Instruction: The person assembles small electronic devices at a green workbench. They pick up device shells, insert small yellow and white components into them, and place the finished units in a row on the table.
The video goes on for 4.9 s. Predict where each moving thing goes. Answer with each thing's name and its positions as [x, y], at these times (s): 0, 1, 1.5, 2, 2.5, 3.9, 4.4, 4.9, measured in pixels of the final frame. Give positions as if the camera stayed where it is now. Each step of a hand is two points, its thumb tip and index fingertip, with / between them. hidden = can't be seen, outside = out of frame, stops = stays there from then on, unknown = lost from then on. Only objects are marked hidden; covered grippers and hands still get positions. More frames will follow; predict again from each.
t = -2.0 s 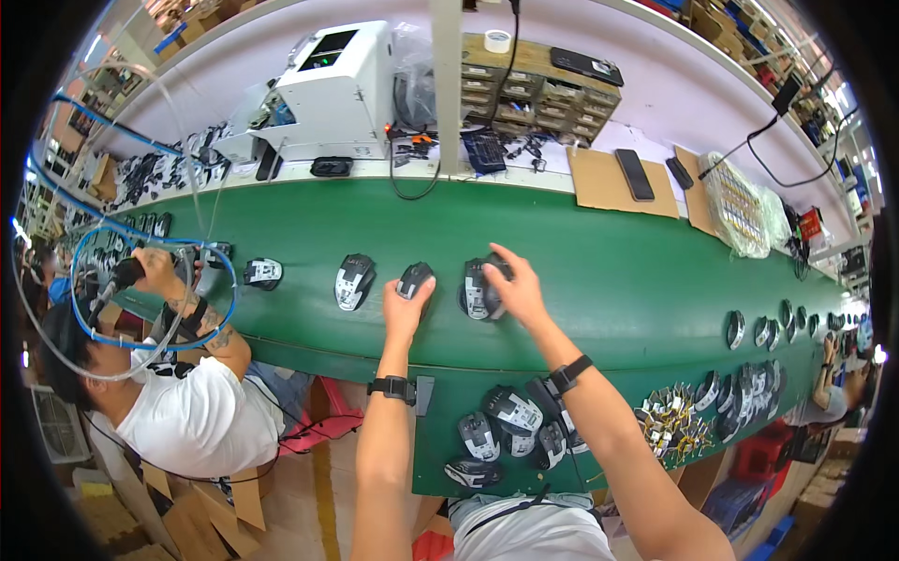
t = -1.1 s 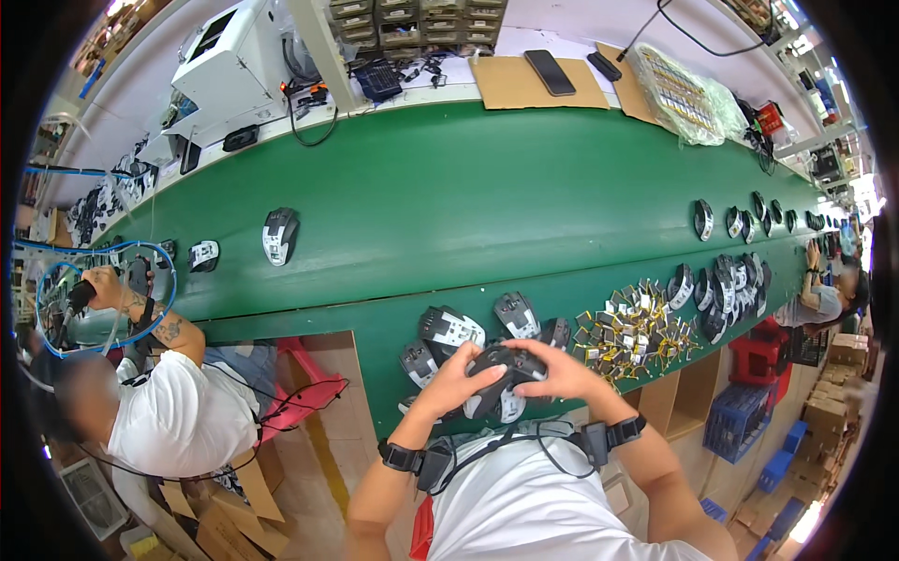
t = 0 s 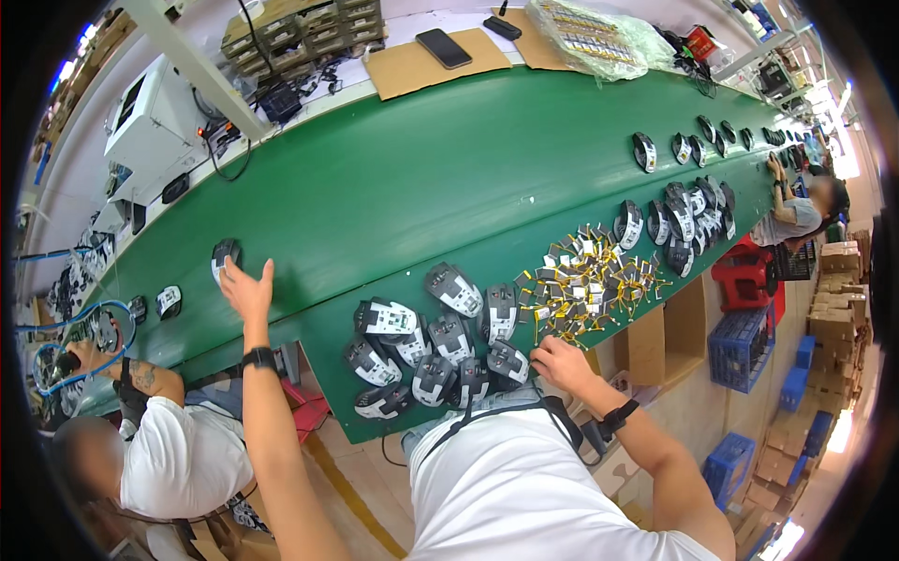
black and grey mouse shell: [226, 261] [254, 274] [484, 364] [531, 435] [564, 367] [557, 378] [617, 410] [645, 468]
small yellow and silver battery: hidden [574, 318] [537, 327] [545, 386] [567, 349] [558, 393] [583, 393] [571, 434]
left hand: [266, 263]/[226, 254] [266, 261]/[268, 251] [473, 347]/[464, 304] [468, 439]/[450, 322] [509, 380]/[503, 289] [466, 354]/[525, 317] [518, 428]/[536, 299] [569, 481]/[549, 360]
right hand: [536, 364]/[536, 358] [568, 316]/[567, 312] [540, 335]/[537, 326] [543, 393]/[544, 384] [571, 358]/[569, 350] [570, 401]/[565, 392] [589, 396]/[577, 375] [573, 431]/[546, 433]

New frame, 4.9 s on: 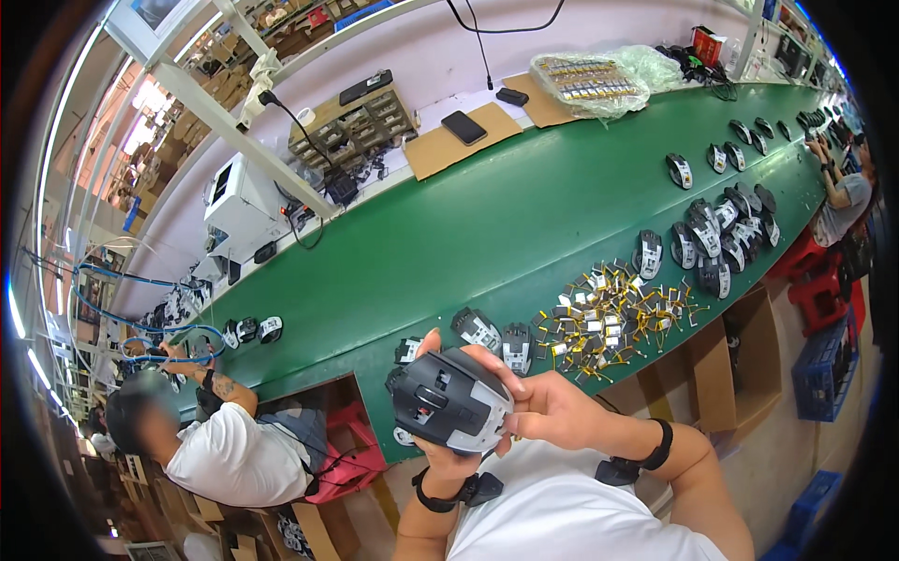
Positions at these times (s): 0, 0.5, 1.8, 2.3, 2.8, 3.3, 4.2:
black and grey mouse shell: [451, 401] [459, 400] [453, 320] [445, 319] [446, 321] [438, 323] [432, 311]
small yellow and silver battery: [507, 428] [514, 428] [487, 326] [476, 328] [463, 339] [430, 337] [464, 313]
left hand: [428, 421]/[428, 329] [426, 431]/[440, 329] [412, 315]/[452, 294] [404, 310]/[449, 290] [404, 310]/[454, 289] [404, 302]/[446, 291] [391, 310]/[439, 289]
right hand: [506, 423]/[484, 423] [513, 423]/[497, 429] [489, 348]/[474, 334] [486, 353]/[475, 336] [474, 348]/[484, 338] [494, 356]/[485, 346] [477, 360]/[456, 337]

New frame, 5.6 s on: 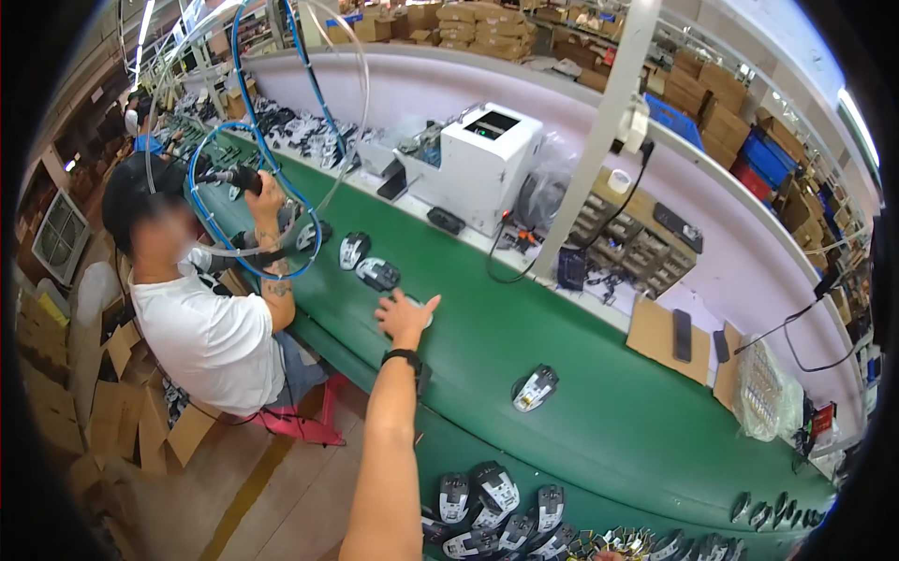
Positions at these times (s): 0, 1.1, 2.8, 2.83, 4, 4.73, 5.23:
black and grey mouse shell: [412, 311] [594, 550] outside outside outside outside outside
small yellow and silver battery: hidden [639, 554] outside outside outside outside outside
left hand: [435, 304]/[394, 294] [542, 512]/[576, 491] outside outside outside [593, 549]/[613, 548] [577, 540]/[604, 546]
right hand: [598, 559]/[602, 553] [633, 556]/[640, 554] outside outside outside outside outside

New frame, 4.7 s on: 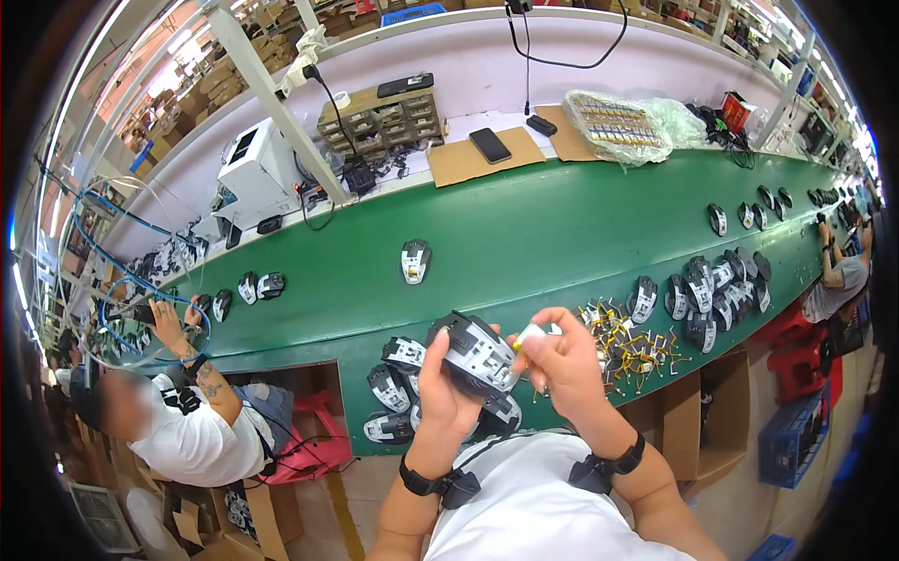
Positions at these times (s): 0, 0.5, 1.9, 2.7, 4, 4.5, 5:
black and grey mouse shell: [473, 355] [456, 361] [469, 351] [440, 350] [459, 309] [465, 330] [422, 295]
small yellow and silver battery: [528, 337] [492, 370] [485, 363] [462, 360] [481, 329] [484, 345] [434, 309]
left hand: [439, 332]/[475, 322] [425, 334]/[468, 327] [445, 319]/[482, 315] [416, 324]/[456, 321] [426, 298]/[470, 301] [417, 308]/[467, 308] [385, 278]/[402, 280]
right hand: [525, 343]/[526, 325] [501, 380]/[500, 362] [517, 356]/[521, 350] [501, 381]/[483, 365] [502, 363]/[486, 346] [528, 370]/[510, 357] [522, 365]/[517, 348]

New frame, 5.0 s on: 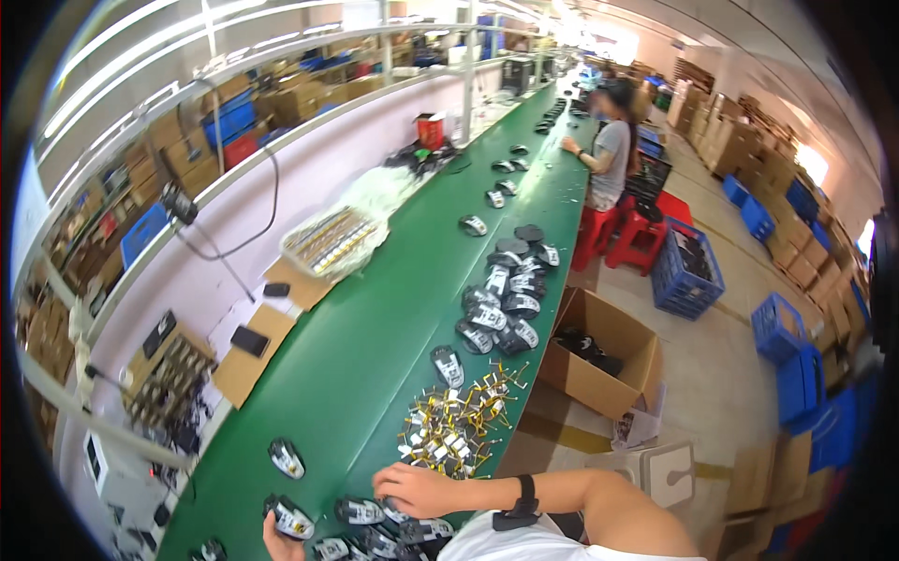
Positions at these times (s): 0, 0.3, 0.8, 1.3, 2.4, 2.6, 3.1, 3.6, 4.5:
black and grey mouse shell: [289, 518] [251, 505] [264, 493] stops
black and grey mouse shell: [211, 551] hidden hidden hidden hidden hidden [324, 478] [322, 542] [351, 554]
small yellow and silver battery: [299, 527] [258, 515] [269, 502] stops
small yellow and silver battery: hidden hidden hidden [453, 428] [441, 425] [445, 413] [392, 467] [384, 530] [368, 518]
left hand: [264, 514]/[275, 505] [249, 503]/[249, 503] [219, 528]/[204, 538] [226, 522]/[217, 528] [247, 540]/[238, 545] [233, 541]/[223, 536] [290, 473]/[319, 442] [323, 554]/[306, 514] [314, 560]/[327, 516]
right hand: [399, 503]/[383, 498] [453, 465]/[445, 450] [449, 437]/[451, 432] [446, 434]/[458, 427] [438, 431]/[438, 426] [442, 415]/[442, 413] [395, 467]/[397, 464] [383, 533]/[384, 528] [370, 520]/[367, 515]

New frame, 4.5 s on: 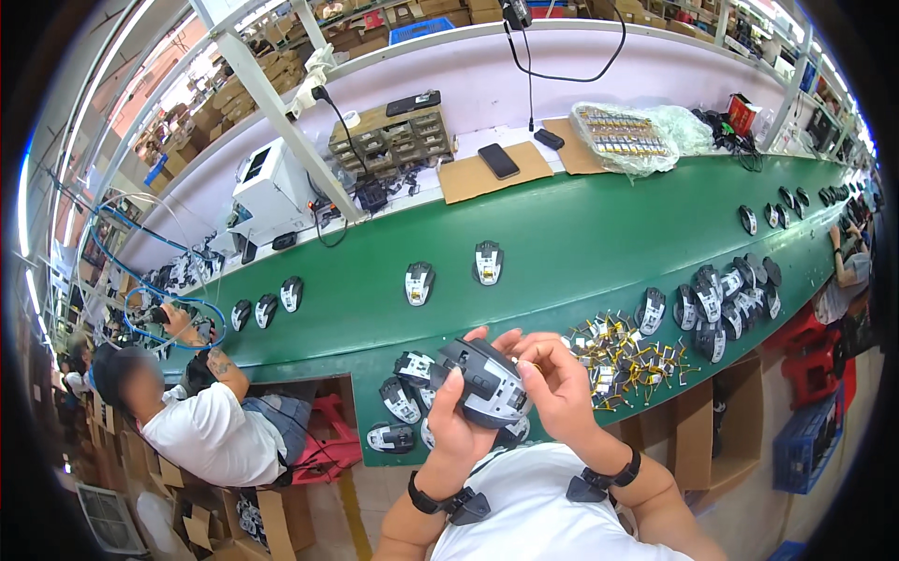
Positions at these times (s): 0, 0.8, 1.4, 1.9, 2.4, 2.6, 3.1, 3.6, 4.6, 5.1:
black and grey mouse shell: [480, 383] [459, 396] [455, 387] [461, 382] [459, 389] [463, 394] [438, 381] [440, 388] [424, 392] [444, 392]
small yellow and silver battery: [523, 365] [503, 416] [516, 434] [525, 447] [518, 454] [515, 457] [500, 427] [502, 387] [455, 430] [483, 418]
left hand: [438, 361]/[489, 334] [407, 361]/[468, 332] [406, 356]/[455, 335] [414, 352]/[467, 328] [409, 357]/[462, 331] [413, 358]/[464, 336] [383, 358]/[435, 321] [390, 362]/[438, 330] [380, 366]/[427, 337] [390, 366]/[434, 336]
right hand: [523, 368]/[523, 362] [518, 426]/[509, 420] [509, 427]/[501, 416] [511, 432]/[496, 420] [496, 439]/[504, 436] [495, 441]/[507, 443] [512, 434]/[515, 389] [513, 389]/[503, 368] [463, 441]/[454, 419] [481, 429]/[485, 421]

